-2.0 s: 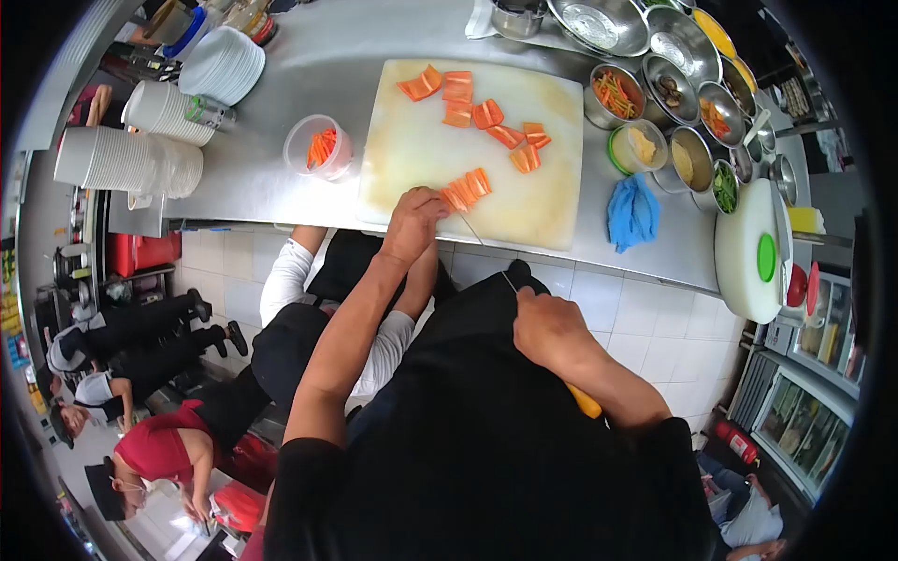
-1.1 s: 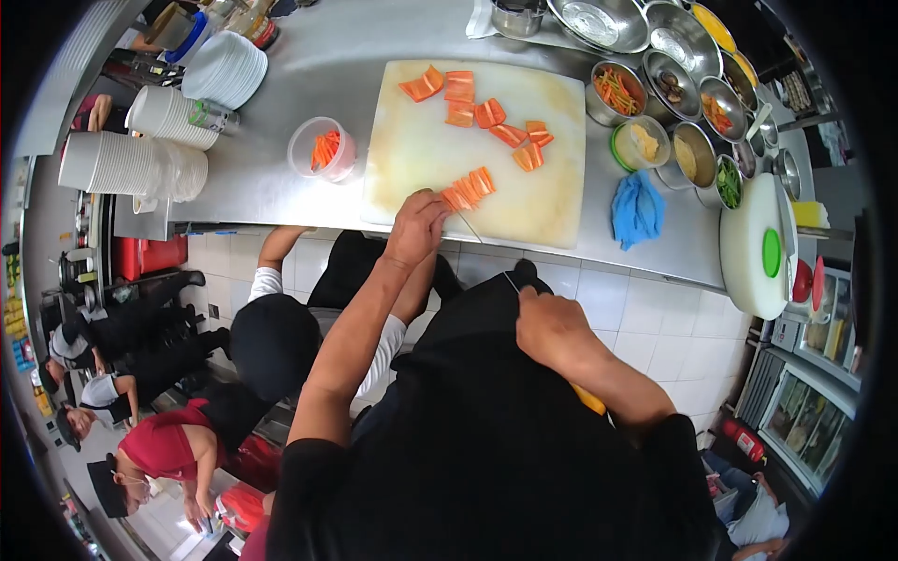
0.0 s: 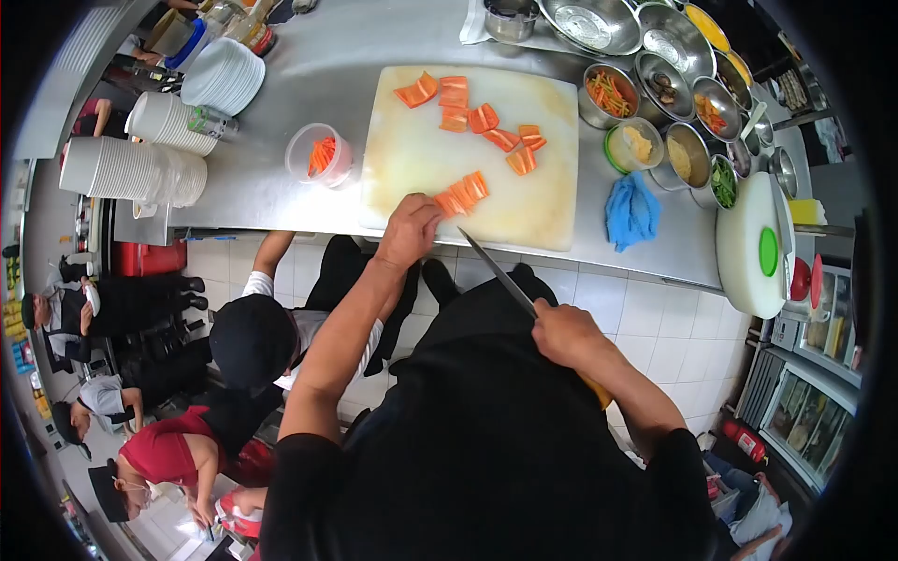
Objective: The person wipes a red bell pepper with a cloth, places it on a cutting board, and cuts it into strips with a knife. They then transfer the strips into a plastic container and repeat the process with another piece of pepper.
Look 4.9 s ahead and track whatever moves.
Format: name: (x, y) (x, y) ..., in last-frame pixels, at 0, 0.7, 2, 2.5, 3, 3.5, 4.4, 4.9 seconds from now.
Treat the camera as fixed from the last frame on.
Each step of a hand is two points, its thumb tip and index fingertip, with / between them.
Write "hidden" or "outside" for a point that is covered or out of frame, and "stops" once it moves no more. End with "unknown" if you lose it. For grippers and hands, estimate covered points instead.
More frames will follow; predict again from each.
chef's knife with yellow handle: (522, 300) (535, 278) (514, 236) (522, 243) (519, 239) (518, 239) (507, 245) (496, 239)
red bell pepper piece: (459, 196) (491, 190) (320, 151) (320, 151) (320, 151) (320, 151) hidden hidden
red bell pepper piece: (415, 91) (415, 91) (426, 86) (409, 115) (435, 171) (443, 173) (448, 176) (451, 175)
left hand: (434, 215)/(438, 207) (487, 205)/(492, 178) (428, 86)/(420, 63) (422, 109)/(399, 90) (431, 185)/(429, 154) (424, 186)/(439, 183) stops
right hand: (539, 324)/(548, 316) (543, 282)/(539, 294) (523, 258)/(532, 259) (525, 255)/(536, 257) (528, 252)/(536, 249) (526, 256)/(533, 249) (519, 274)/(523, 270) (506, 257)/(509, 256)

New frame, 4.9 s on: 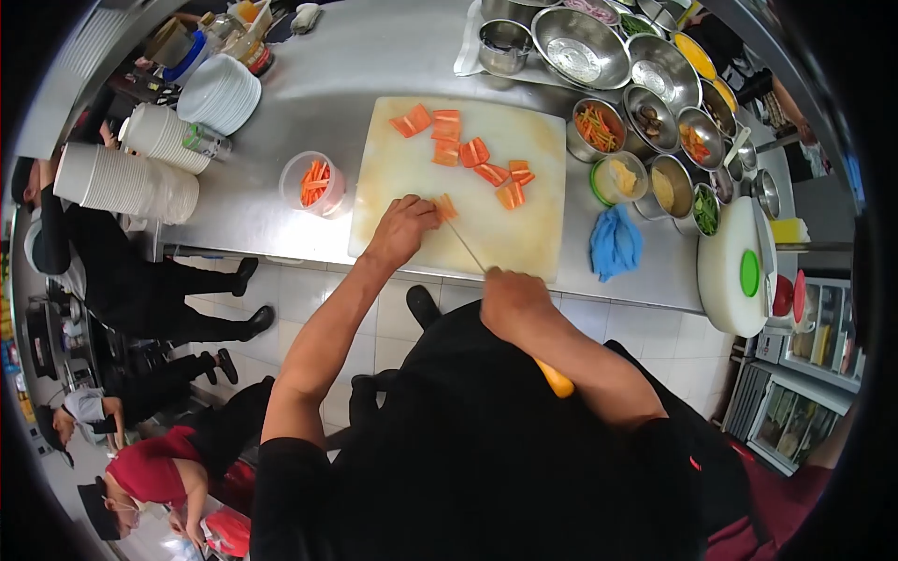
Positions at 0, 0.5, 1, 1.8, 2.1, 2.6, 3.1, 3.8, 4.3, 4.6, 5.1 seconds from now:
chef's knife with yellow handle: (485, 273) (476, 262) (485, 278) (482, 279) (482, 282) (492, 295) (488, 294) (460, 271) (463, 281) (477, 303) (476, 303)
left hand: (419, 223)/(435, 221) (422, 225)/(435, 222) (420, 225)/(433, 223) (418, 229)/(433, 226) (417, 229)/(431, 223) (412, 229)/(430, 223) (415, 231)/(428, 228) (410, 233)/(424, 228) (409, 232)/(419, 230) stops
right hand: (496, 292)/(498, 290) (489, 289)/(492, 286) (492, 301)/(497, 298) (491, 303)/(495, 299) (492, 305)/(496, 299) (504, 322)/(509, 315) (500, 321)/(506, 320) (469, 293)/(473, 288) (470, 297)/(475, 293) (488, 330)/(494, 327) (488, 328)/(492, 324)

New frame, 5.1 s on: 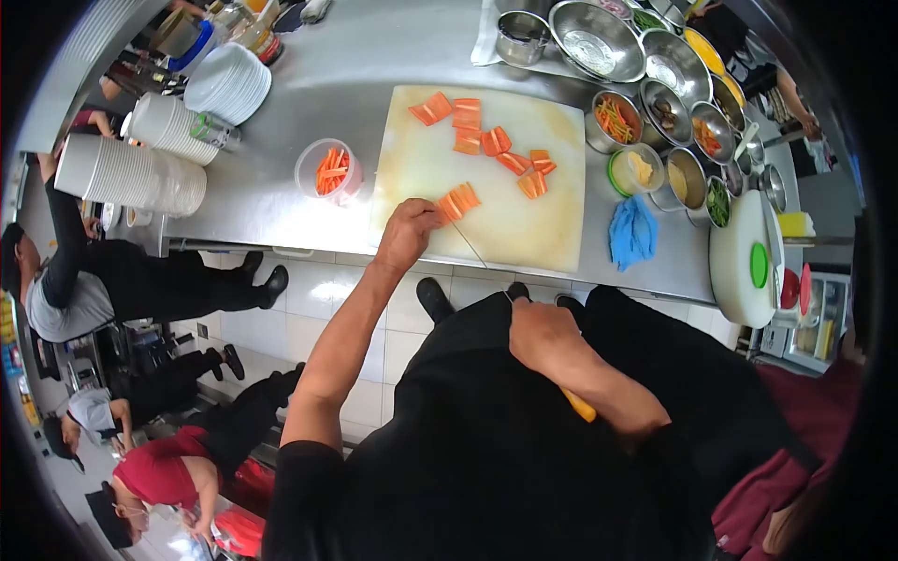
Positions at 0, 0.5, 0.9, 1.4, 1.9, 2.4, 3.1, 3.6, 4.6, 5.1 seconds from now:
chef's knife with yellow handle: (505, 292) (504, 294) (502, 293) (499, 292) (523, 298) (491, 294) (468, 267) (491, 266) (473, 244) (505, 234)
red bell pepper piece: (456, 203) (455, 205) (455, 205) (455, 205) (455, 206) (474, 205) (331, 170) (331, 170) hidden hidden
left hand: (431, 217)/(438, 214) (429, 221)/(436, 220) (429, 218)/(434, 217) (430, 222)/(434, 218) (435, 214)/(449, 194) (468, 211)/(477, 192) (367, 175)/(370, 155) (470, 185)/(462, 165) (344, 169)/(346, 169) (332, 164)/(331, 164)
right hand: (518, 316)/(521, 312) (519, 322)/(523, 318) (514, 320)/(517, 314) (509, 319)/(516, 311) (538, 323)/(544, 325) (496, 294)/(490, 308) (470, 276)/(472, 289) (496, 264)/(492, 268) (477, 257)/(484, 263) (504, 244)/(509, 243)

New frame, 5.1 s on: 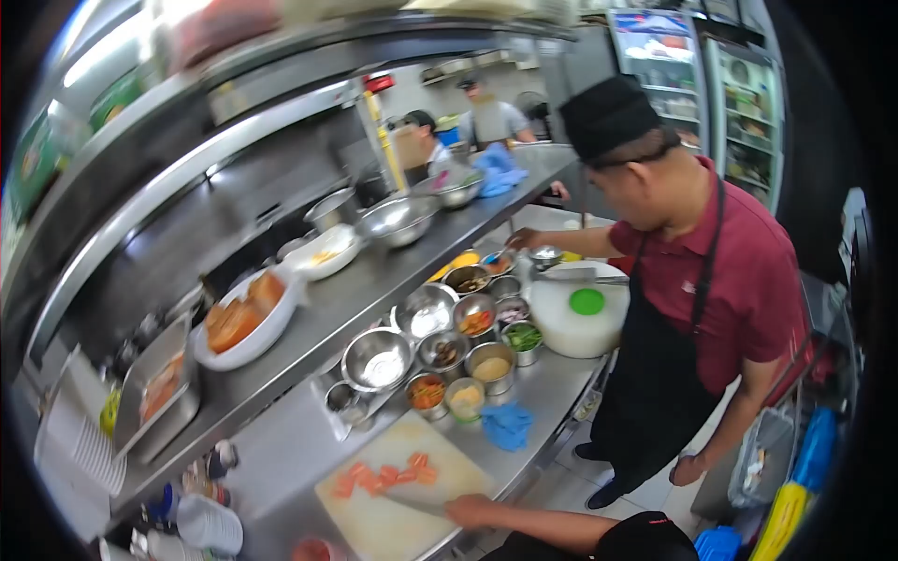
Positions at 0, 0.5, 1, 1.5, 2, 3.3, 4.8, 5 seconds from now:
chef's knife with yellow handle: (439, 511) (425, 510) (430, 511) (433, 508) (435, 518) (434, 529) (426, 530) (426, 530)
red bell pepper piece: (344, 485) (344, 485) (344, 485) (344, 485) (344, 485) (393, 520) stops
left hand: (320, 552)/(321, 553) (310, 510)/(305, 505) (316, 546)/(313, 544) (315, 553)/(314, 546) (316, 512)/(308, 507) (387, 532)/(394, 525) stops
right hand: (443, 515)/(449, 512) (439, 516)/(433, 514) (446, 517)/(436, 514) (444, 510)/(437, 507) (452, 519)/(454, 514) (451, 535)/(450, 529) (442, 537)/(444, 534) (436, 542)/(435, 539)

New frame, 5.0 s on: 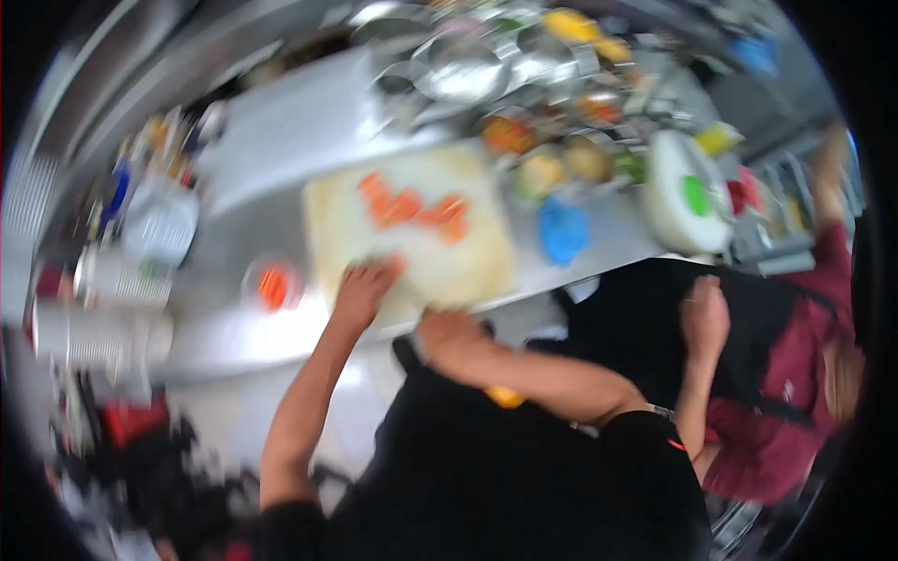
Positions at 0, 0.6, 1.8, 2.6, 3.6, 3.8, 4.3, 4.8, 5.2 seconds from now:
chef's knife with yellow handle: (428, 309) (467, 316) (479, 295) (480, 295) (453, 321) (443, 320) (428, 315) (447, 328) (428, 313)
left hand: (378, 284)/(393, 270) (393, 295)/(391, 299) (397, 287)/(395, 288) (391, 286)/(391, 285) (378, 286)/(389, 281) (382, 284)/(390, 281) (377, 290)/(385, 289) stops
right hand: (432, 331)/(432, 325) (484, 343)/(483, 331) (491, 318)/(487, 307) (491, 321)/(485, 308) (472, 342)/(471, 329) (455, 336)/(459, 331) (439, 334)/(444, 331) (463, 350)/(466, 345) (442, 333)/(446, 330)

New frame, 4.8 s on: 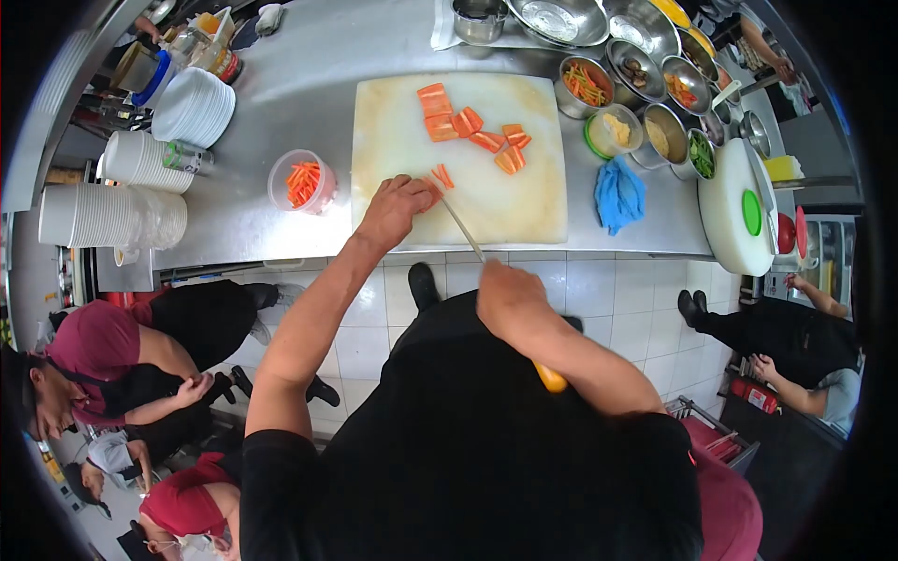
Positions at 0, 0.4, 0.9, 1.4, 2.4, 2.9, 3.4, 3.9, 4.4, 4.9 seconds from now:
chef's knife with yellow handle: (483, 259) (466, 238) (488, 264) (493, 268) (489, 270) (479, 259) (468, 255) (460, 248) (463, 253) (480, 278)
right hand: (494, 288)/(498, 283) (476, 263)/(481, 261) (500, 288)/(503, 282) (506, 297)/(510, 291) (501, 294)/(504, 288) (490, 282)/(494, 274) (482, 282)/(486, 275) (474, 277)/(478, 269) (476, 284)/(481, 277) (484, 294)/(490, 290)

